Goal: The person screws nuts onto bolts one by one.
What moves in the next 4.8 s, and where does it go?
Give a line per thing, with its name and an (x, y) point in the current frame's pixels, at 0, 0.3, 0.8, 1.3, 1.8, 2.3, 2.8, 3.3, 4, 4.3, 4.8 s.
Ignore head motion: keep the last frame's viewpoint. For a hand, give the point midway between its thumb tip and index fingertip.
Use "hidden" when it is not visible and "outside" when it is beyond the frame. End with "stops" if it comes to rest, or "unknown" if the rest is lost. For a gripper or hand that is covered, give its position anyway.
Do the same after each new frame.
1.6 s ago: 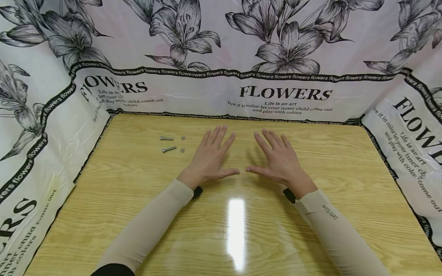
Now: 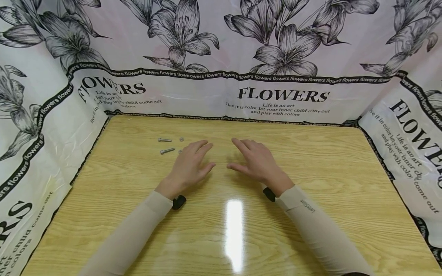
left hand: (217, 154) (210, 154) (200, 154) (193, 152) (186, 152) (180, 152) (173, 153) stops
right hand: (234, 152) (227, 153) (222, 153) (216, 152) (209, 152) (201, 153) (194, 155) (189, 153) (185, 151) stops

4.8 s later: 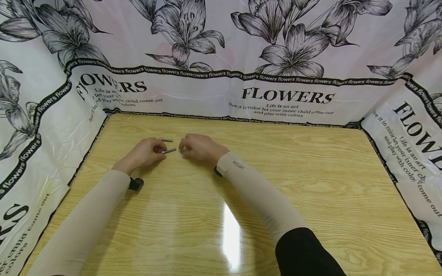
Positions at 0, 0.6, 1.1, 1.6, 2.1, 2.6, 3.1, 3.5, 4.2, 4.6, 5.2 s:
silver bolt: (168, 151) (168, 151) (169, 151) (173, 152) (177, 152) (183, 152) (187, 154) (192, 154) (201, 158) (203, 157) (207, 156)
small silver hex nut: (182, 152) (183, 153) hidden hidden hidden hidden hidden hidden (213, 153) (216, 153) (222, 152)
left hand: (171, 153) (170, 153) (170, 153) (174, 153) (178, 153) (183, 153) (188, 155) (192, 156) (200, 159) (203, 158) (207, 158)
right hand: (185, 153) (186, 154) (190, 154) (192, 151) (194, 149) (198, 149) (205, 151) (210, 153) (217, 153) (219, 153) (225, 152)

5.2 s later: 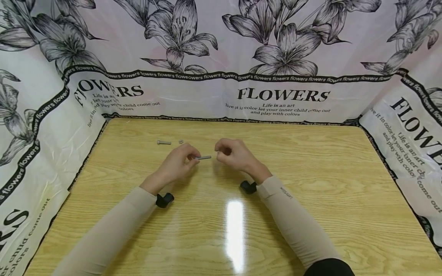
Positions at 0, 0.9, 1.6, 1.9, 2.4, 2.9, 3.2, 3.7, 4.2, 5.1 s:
silver bolt: (204, 157) (211, 156) (217, 154) (220, 152) (223, 150) (224, 150) (225, 151) stops
small silver hex nut: (218, 153) (228, 152) (237, 151) (239, 151) (240, 151) (239, 152) (239, 152) (239, 152) (237, 152) (235, 154)
left hand: (204, 159) (211, 157) (216, 155) (219, 153) (223, 151) (223, 151) (224, 151) stops
right hand: (222, 153) (230, 151) (239, 151) (241, 152) (243, 152) (242, 152) (241, 152) (241, 152) (240, 153) (238, 155)

